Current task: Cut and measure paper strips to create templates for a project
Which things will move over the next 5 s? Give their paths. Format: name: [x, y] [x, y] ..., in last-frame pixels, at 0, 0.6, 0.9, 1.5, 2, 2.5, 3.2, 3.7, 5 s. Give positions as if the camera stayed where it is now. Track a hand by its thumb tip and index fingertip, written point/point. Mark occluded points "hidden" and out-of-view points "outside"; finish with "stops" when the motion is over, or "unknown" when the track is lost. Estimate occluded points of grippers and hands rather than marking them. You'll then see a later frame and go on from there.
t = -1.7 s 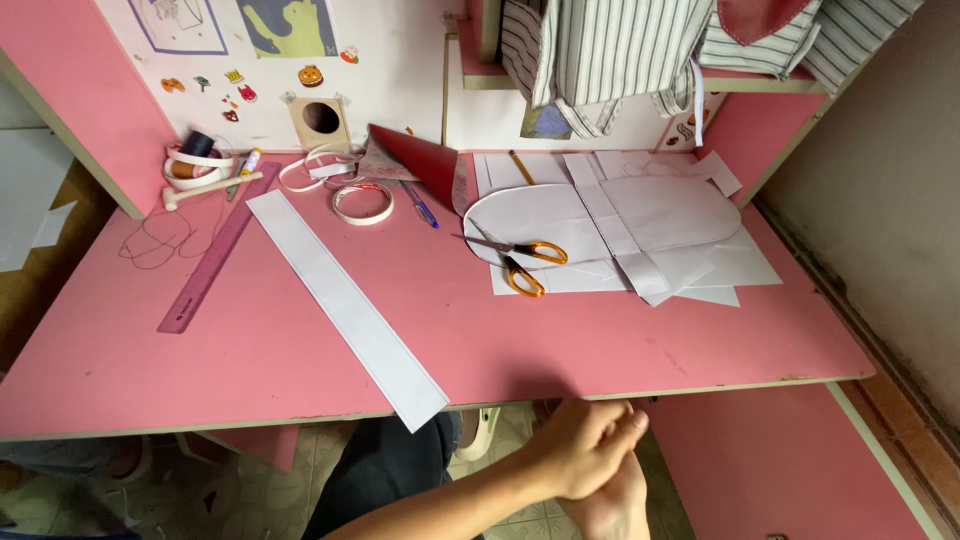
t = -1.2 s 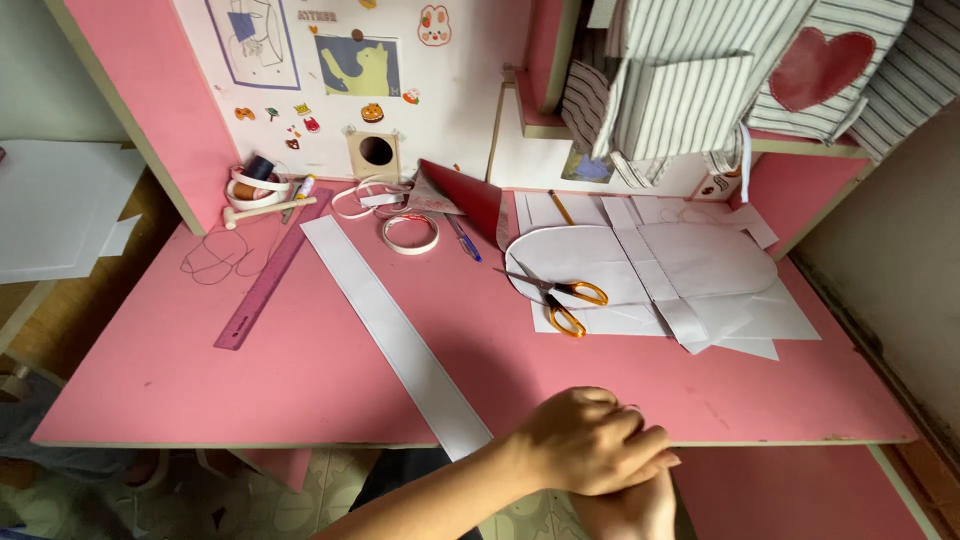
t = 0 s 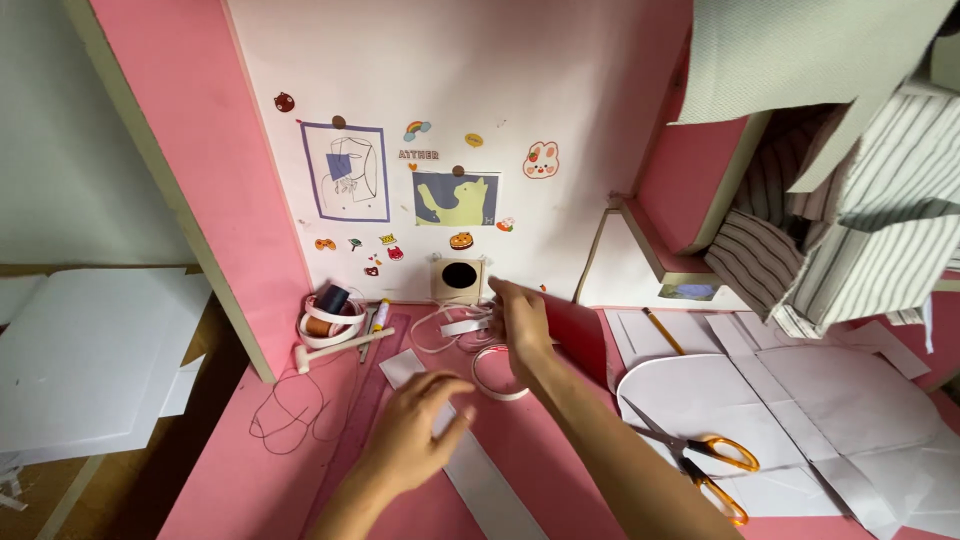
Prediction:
long white paper strip with red back: [468, 468] [489, 530] [480, 495] outside outside outside outside outside [405, 486]
translucent pink ruler: [360, 420] [360, 420] [360, 420] [360, 420] [357, 427] [379, 427] outside outside outside
blue pen: [561, 377] [561, 377] [561, 377] [561, 377] [561, 377] [561, 377] [566, 383] [604, 445] [637, 394]
left hand: [470, 421]/[474, 395] outside/[486, 501] [469, 504]/[473, 508] outside [340, 493]/[325, 476] [283, 527]/[279, 508] [503, 446]/[468, 375] outside/[573, 484] outside/[581, 466]
right hand: [493, 279]/[494, 309] [578, 523]/[568, 465] outside outside outside/[649, 538] outside/[642, 533] [576, 405]/[580, 382] [619, 498]/[611, 479] [645, 400]/[643, 388]

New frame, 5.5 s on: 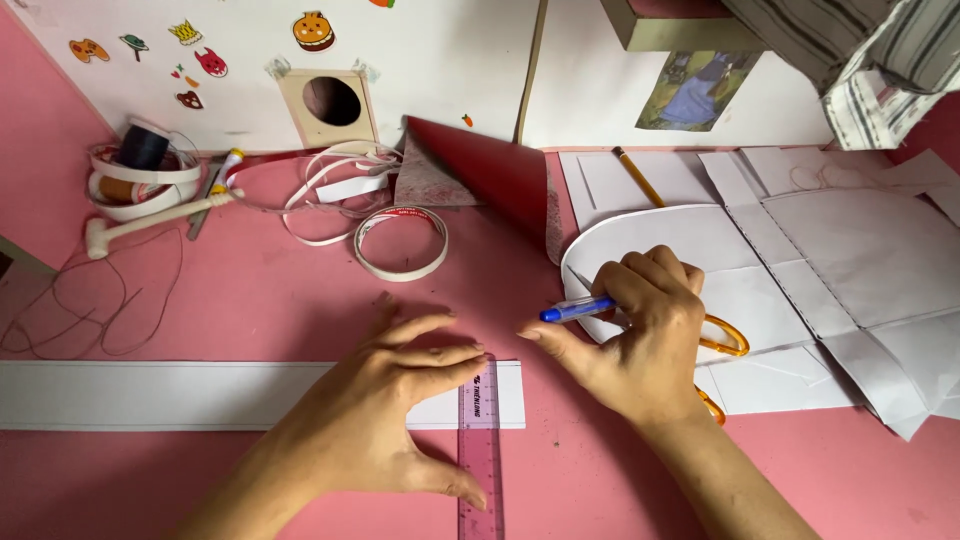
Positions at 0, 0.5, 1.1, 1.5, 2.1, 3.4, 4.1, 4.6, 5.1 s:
translucent pink ruler: [480, 468] [483, 447] [485, 443] [486, 436] [485, 437] [485, 441] stops
blue pen: [588, 306] [584, 310] [639, 327] [614, 296] [598, 315] [586, 317] [567, 337] [570, 319] [570, 325]
left hand: [480, 506]/[486, 361] [483, 507]/[488, 355] [485, 503]/[488, 356] [486, 484]/[490, 357] [486, 487]/[487, 362] stops
right hand: [518, 331]/[605, 324] [548, 329]/[599, 338] [666, 281]/[588, 265] [575, 261]/[556, 321] [513, 319]/[550, 351] [516, 332]/[558, 363] [503, 377]/[560, 390] [509, 339]/[548, 371] [508, 330]/[545, 363]

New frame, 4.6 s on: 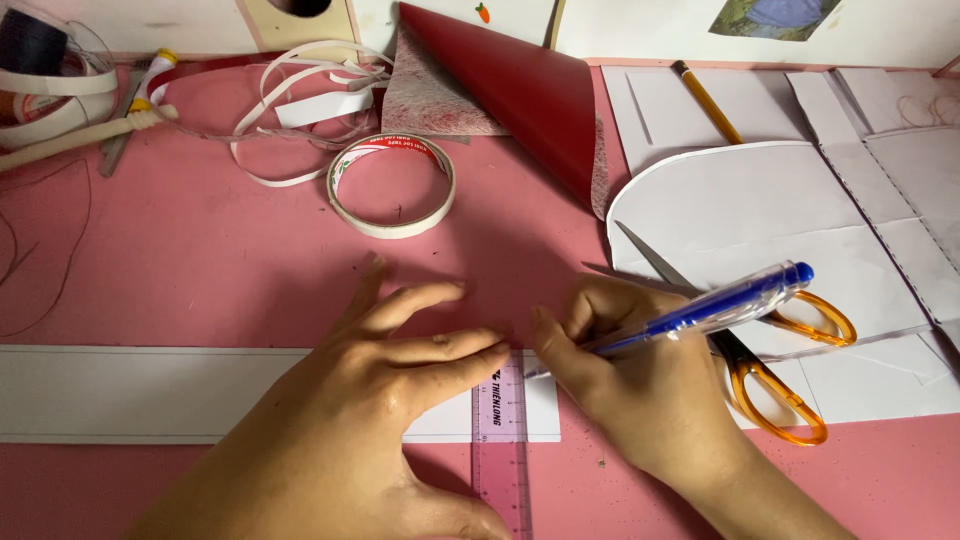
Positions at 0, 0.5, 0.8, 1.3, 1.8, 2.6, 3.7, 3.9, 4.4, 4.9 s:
long white paper strip with red back: [210, 395] [210, 395] [210, 395] [210, 395] [210, 395] [79, 440] [132, 459] [141, 476] [128, 503] [112, 523]
translucent pink ruler: [499, 462] [496, 462] [499, 467] [431, 447] [65, 67] [67, 173] stops
blue pen: [672, 322] [682, 337] [659, 378] hidden hidden hidden hidden hidden hidden hidden
orange-handled scissors: [723, 330] [723, 330] [723, 330] [723, 330] [723, 330] [787, 383] [529, 378] [463, 451] outside [430, 528]
left hand: [501, 539]/[508, 351] [502, 539]/[509, 352] outside/[512, 358] [372, 316]/[379, 208] outside [408, 464]/[409, 404] [273, 263]/[161, 322] [287, 295]/[325, 296] [306, 353]/[348, 343] [291, 367]/[341, 359]
right hand: [534, 320]/[588, 367] [535, 309]/[585, 357] [516, 374]/[591, 421] [801, 160]/[692, 168] [710, 189]/[631, 200] [839, 475]/[755, 321] [549, 422]/[487, 333] [479, 495]/[423, 366] outside/[370, 396] outside/[383, 388]

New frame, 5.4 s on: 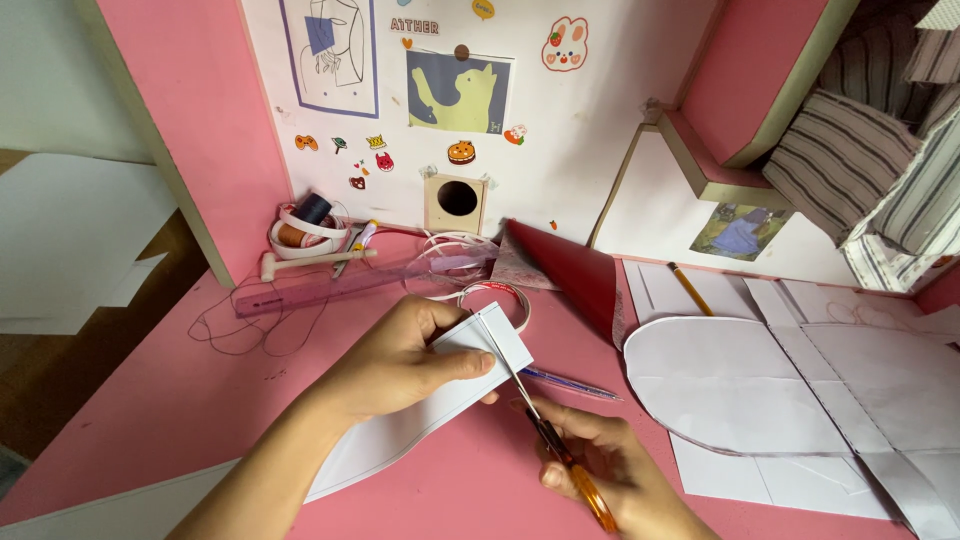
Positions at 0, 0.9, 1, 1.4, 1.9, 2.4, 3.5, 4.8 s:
long white paper strip with red back: [339, 462] [342, 457] [341, 457] [340, 449] [342, 455] [337, 462] [343, 458] [409, 503]
orange-handled scissors: [543, 426] [540, 428] [540, 427] [547, 419] [544, 421] [540, 422] [587, 368] [662, 349]
left hand: [494, 362]/[506, 362] [493, 361]/[502, 362] [493, 361]/[501, 362] [494, 340]/[433, 360] [502, 359]/[466, 390] [500, 360]/[474, 392] [507, 390]/[492, 394] outside/[593, 536]
right hand: [537, 469]/[511, 398] [531, 475]/[523, 400] [530, 476]/[523, 403] [546, 458]/[526, 393] [536, 464]/[523, 389] [527, 470]/[520, 390] [563, 403]/[574, 348] [668, 386]/[666, 334]

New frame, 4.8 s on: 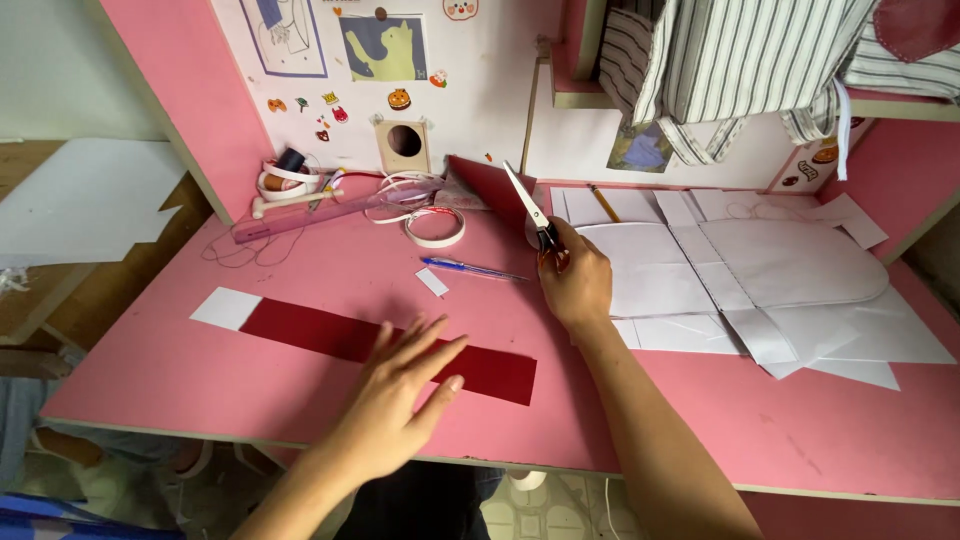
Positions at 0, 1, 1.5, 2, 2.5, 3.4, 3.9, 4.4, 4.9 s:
long white paper strip with red back: [357, 342] [339, 339] [317, 358] [297, 352] [378, 317] [371, 307] [358, 293] stops
orange-handled scissors: [543, 228] [538, 230] [538, 231] [540, 224] [505, 231] [527, 219] [491, 255] stops
left hand: [457, 382]/[465, 336] [504, 366]/[499, 314] [496, 391]/[488, 339] [467, 322]/[477, 297] [467, 259]/[467, 236] [444, 237]/[450, 244] [437, 209]/[438, 220] [438, 217]/[427, 233] [437, 218]/[436, 230]
right hand: [552, 257]/[548, 218] [545, 257]/[537, 226] [546, 258]/[536, 225] [541, 251]/[538, 216] [489, 267]/[496, 229] [521, 244]/[518, 211] [497, 278]/[472, 242] [490, 281]/[467, 243] [490, 281]/[464, 242]

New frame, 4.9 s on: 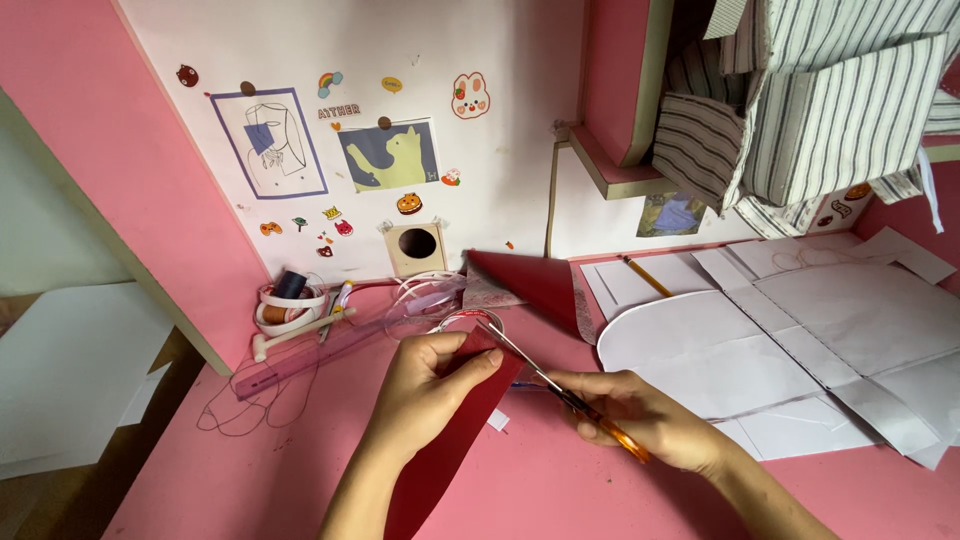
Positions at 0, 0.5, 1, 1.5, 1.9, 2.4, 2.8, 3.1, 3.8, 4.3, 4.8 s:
long white paper strip with red back: [423, 483] [417, 489] [415, 489] [344, 452] [316, 489] [379, 512] [370, 516] [360, 517] [354, 535] [378, 517] [379, 514]
orange-handled scissors: [567, 396] [563, 397] [558, 398] [581, 337] [601, 334] [630, 318] [600, 331] [587, 345] [566, 382] [554, 396] [554, 404]
left hand: [500, 356]/[501, 372] [499, 356]/[497, 374] [501, 364]/[509, 373] [512, 369]/[533, 352] [573, 481]/[590, 400] [556, 458]/[539, 389] [534, 432]/[540, 425] [531, 419]/[539, 416] [492, 367]/[495, 365] [489, 354]/[482, 373] [486, 355]/[483, 367]
right hand: [580, 425]/[532, 375] [590, 430]/[534, 378] [573, 444]/[538, 387] [579, 366]/[560, 335] [589, 381]/[580, 330] [610, 347]/[616, 317] [588, 358]/[578, 331] [583, 390]/[559, 346] [577, 422]/[536, 388] [561, 436]/[522, 381] [556, 440]/[523, 383]

